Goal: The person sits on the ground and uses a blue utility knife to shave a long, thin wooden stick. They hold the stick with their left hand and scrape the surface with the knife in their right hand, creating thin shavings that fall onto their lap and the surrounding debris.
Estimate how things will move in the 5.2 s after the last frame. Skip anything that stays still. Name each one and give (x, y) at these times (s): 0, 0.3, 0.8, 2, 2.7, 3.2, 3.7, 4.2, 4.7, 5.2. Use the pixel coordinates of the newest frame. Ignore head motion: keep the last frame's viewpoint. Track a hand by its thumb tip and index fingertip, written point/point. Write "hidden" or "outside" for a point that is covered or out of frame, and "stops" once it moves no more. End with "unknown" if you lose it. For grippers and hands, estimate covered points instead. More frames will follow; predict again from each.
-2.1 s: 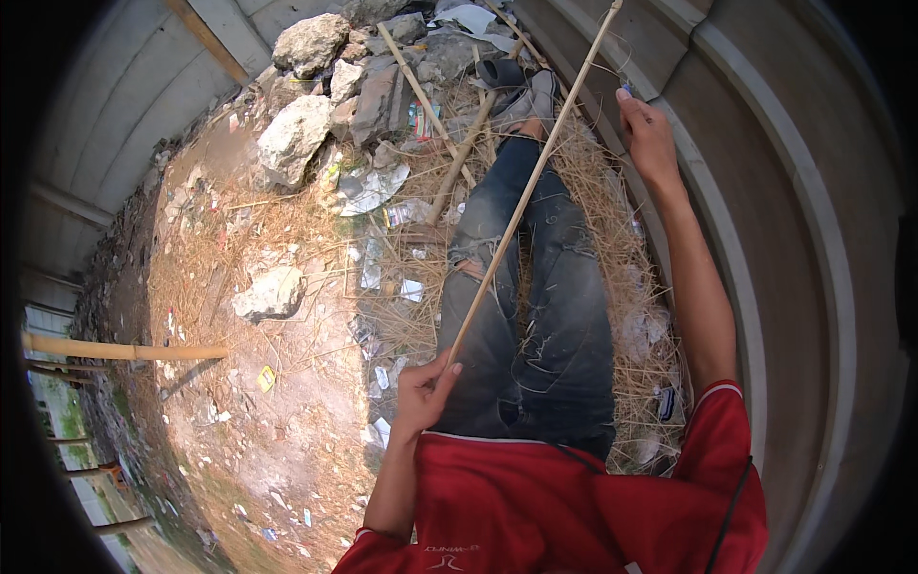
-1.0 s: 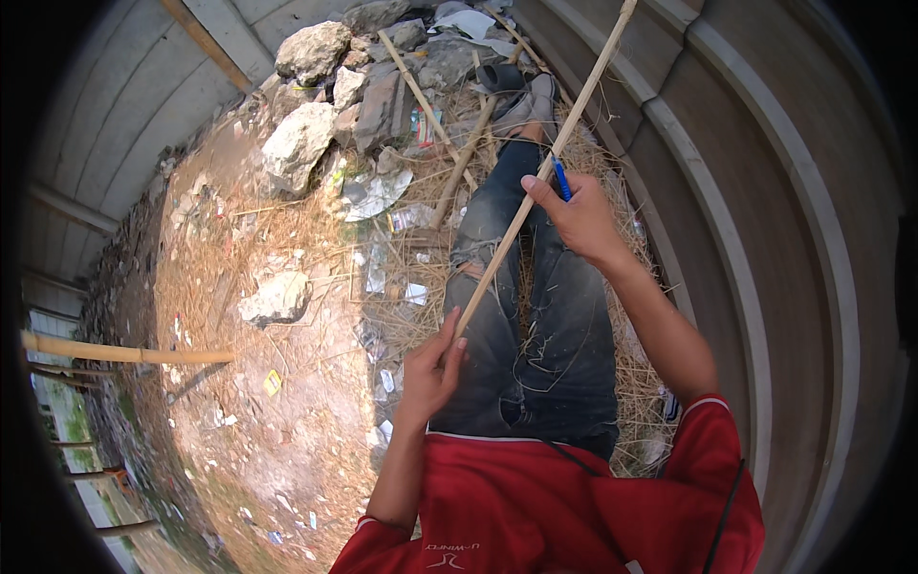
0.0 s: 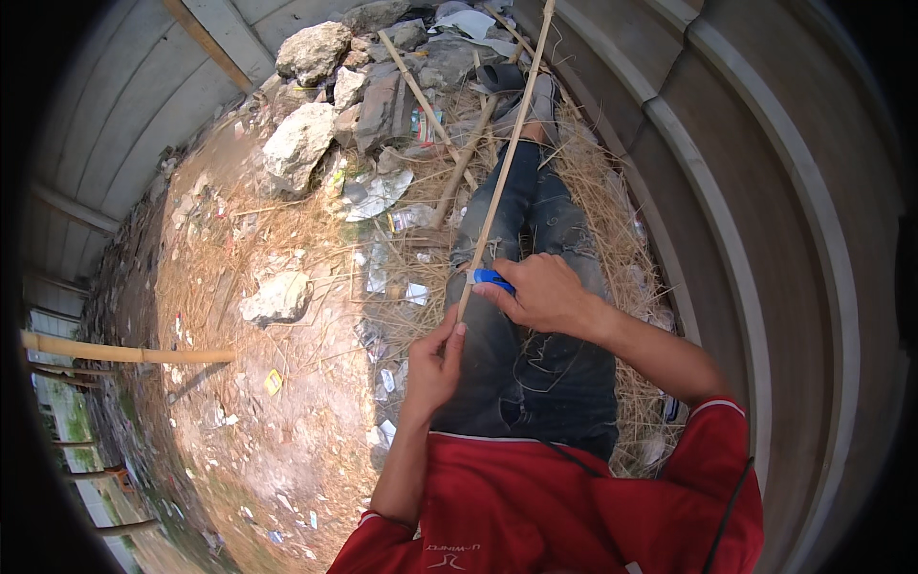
long thin wooden stick: (509, 155) (547, 185) (503, 163) (524, 190) (522, 179) (521, 183) (540, 172) (537, 199) (509, 189) (498, 176)
blue utility knife: (493, 280) (585, 140) (487, 311) (541, 193) (627, 111) (684, 87) (544, 190) (568, 154) (515, 193) (485, 301)
left hand: (460, 329)/(456, 307) (463, 356)/(460, 333) (453, 324)/(468, 308) (461, 362)/(467, 339) (432, 374)/(443, 354) (429, 380)/(440, 361) (461, 348)/(472, 328) (474, 357)/(482, 327) (476, 348)/(481, 327) (476, 330)/(476, 310)
right hand: (483, 288)/(506, 282) (571, 149)/(583, 172) (483, 310)/(506, 302) (523, 208)/(548, 218) (607, 100)/(603, 108) (652, 72)/(647, 87) (510, 194)/(508, 210) (534, 147)/(532, 181) (505, 208)/(515, 224) (480, 302)/(506, 299)

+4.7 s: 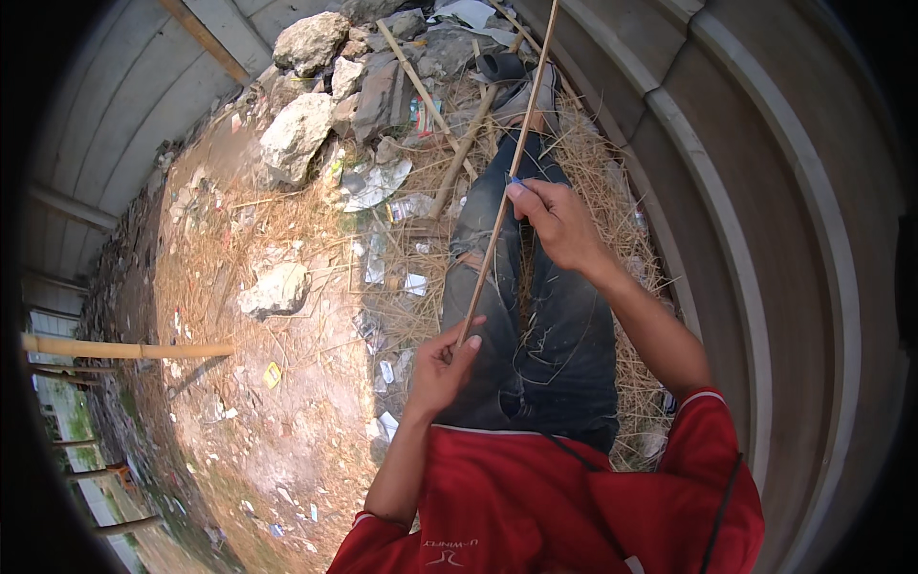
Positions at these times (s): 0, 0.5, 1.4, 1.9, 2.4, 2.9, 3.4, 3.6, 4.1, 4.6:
long thin wooden stick: (512, 178) (500, 165) (575, 194) (509, 172) (577, 178) (514, 175) (513, 178) (504, 163) (501, 165) (537, 189)
blue utility knife: (518, 182) (486, 292) (602, 135) (515, 277) (532, 228) (548, 181) (520, 226) (492, 301) (488, 301) hidden
left hand: (477, 339)/(482, 318) (476, 321)/(476, 300) (495, 369)/(498, 343) (485, 320)/(485, 294) (485, 369)/(486, 352) (483, 330)/(480, 308) (484, 319)/(499, 308) (480, 313)/(493, 305) (474, 331)/(483, 322) (475, 365)/(481, 358)
right hand: (507, 197)/(518, 214) (481, 292)/(507, 289) (597, 130)/(599, 155) (506, 286)/(518, 272) (644, 101)/(635, 123) (519, 183)/(520, 195) (498, 236)/(517, 237) (487, 304)/(508, 293) (485, 290)/(508, 284) (563, 147)/(571, 164)

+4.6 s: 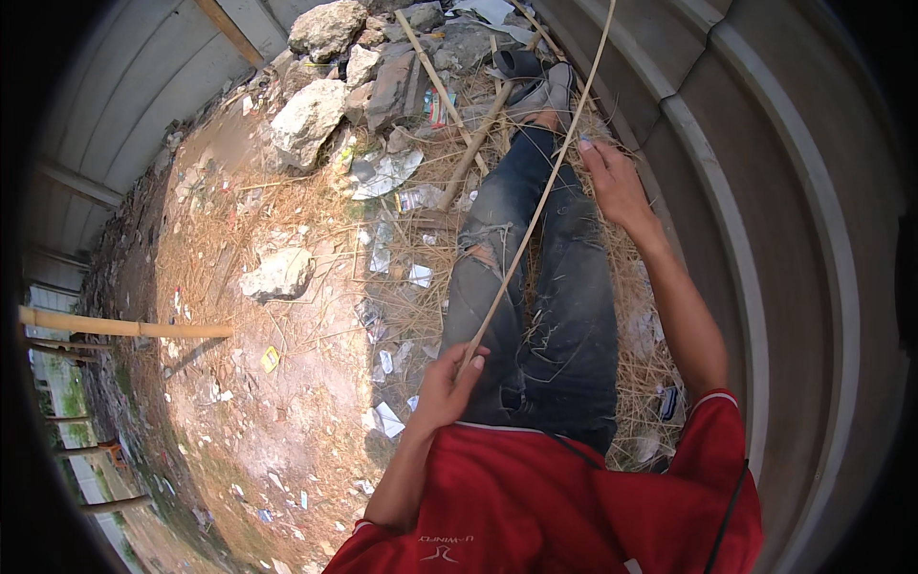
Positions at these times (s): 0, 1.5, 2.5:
long thin wooden stick: (549, 187) (537, 200) (514, 208)
left hand: (478, 359)/(484, 352) (486, 353)/(485, 339) (484, 295)/(498, 283)
right hand: (578, 146)/(584, 164) (553, 201)/(563, 216) (509, 213)/(503, 221)

